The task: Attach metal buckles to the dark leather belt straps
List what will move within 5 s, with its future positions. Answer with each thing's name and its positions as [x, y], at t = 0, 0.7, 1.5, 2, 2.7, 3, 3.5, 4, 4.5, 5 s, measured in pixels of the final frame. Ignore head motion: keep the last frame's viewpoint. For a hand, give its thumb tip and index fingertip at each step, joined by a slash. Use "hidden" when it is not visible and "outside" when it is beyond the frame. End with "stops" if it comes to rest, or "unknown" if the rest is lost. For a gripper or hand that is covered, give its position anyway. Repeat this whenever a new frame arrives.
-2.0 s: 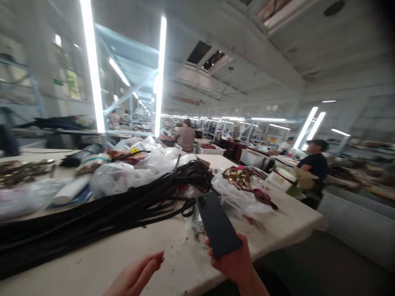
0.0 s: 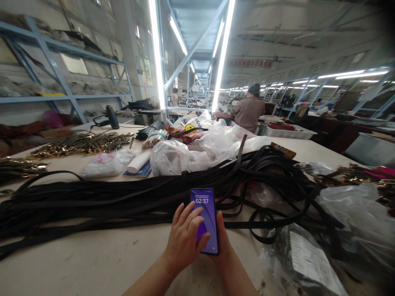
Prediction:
black smartphone: [204, 220] [214, 216] [218, 212] [216, 212] [214, 213] [214, 212] [216, 211] [217, 211] [214, 214] [201, 223]
left hand: [208, 233]/[206, 222] [215, 253]/[216, 244] [217, 256]/[218, 251] [215, 254]/[215, 232] [216, 254]/[213, 249] [204, 239]/[202, 243] [207, 239]/[205, 242] [206, 239]/[206, 242] [205, 239]/[205, 236] [204, 240]/[201, 232]
right hand: [217, 212]/[197, 212] [231, 208]/[203, 203] [236, 206]/[209, 199] [234, 206]/[206, 202] [230, 206]/[204, 203] [230, 205]/[205, 202] [231, 205]/[207, 201] [233, 205]/[208, 200] [230, 206]/[205, 203] [214, 212]/[193, 212]

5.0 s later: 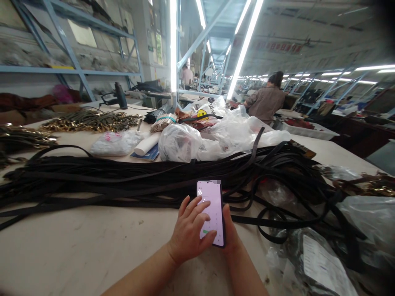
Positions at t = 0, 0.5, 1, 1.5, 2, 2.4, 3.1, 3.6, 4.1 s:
black smartphone: [210, 213] [217, 210] [213, 212] [210, 214] [213, 213] [213, 211] [215, 211] [217, 209] [223, 206]
left hand: [213, 231]/[210, 222] [204, 223]/[207, 219] [199, 216]/[205, 214] [196, 213]/[203, 210] [197, 213]/[204, 210] [208, 227]/[215, 226] [201, 216]/[207, 214] [201, 217]/[209, 217] [211, 232]/[218, 234]
right hand: [226, 204]/[203, 202] [234, 201]/[208, 198] [230, 202]/[203, 198] [227, 203]/[198, 200] [229, 202]/[203, 200] [229, 201]/[205, 199] [230, 201]/[205, 198] [233, 200]/[207, 199] [241, 200]/[212, 194]

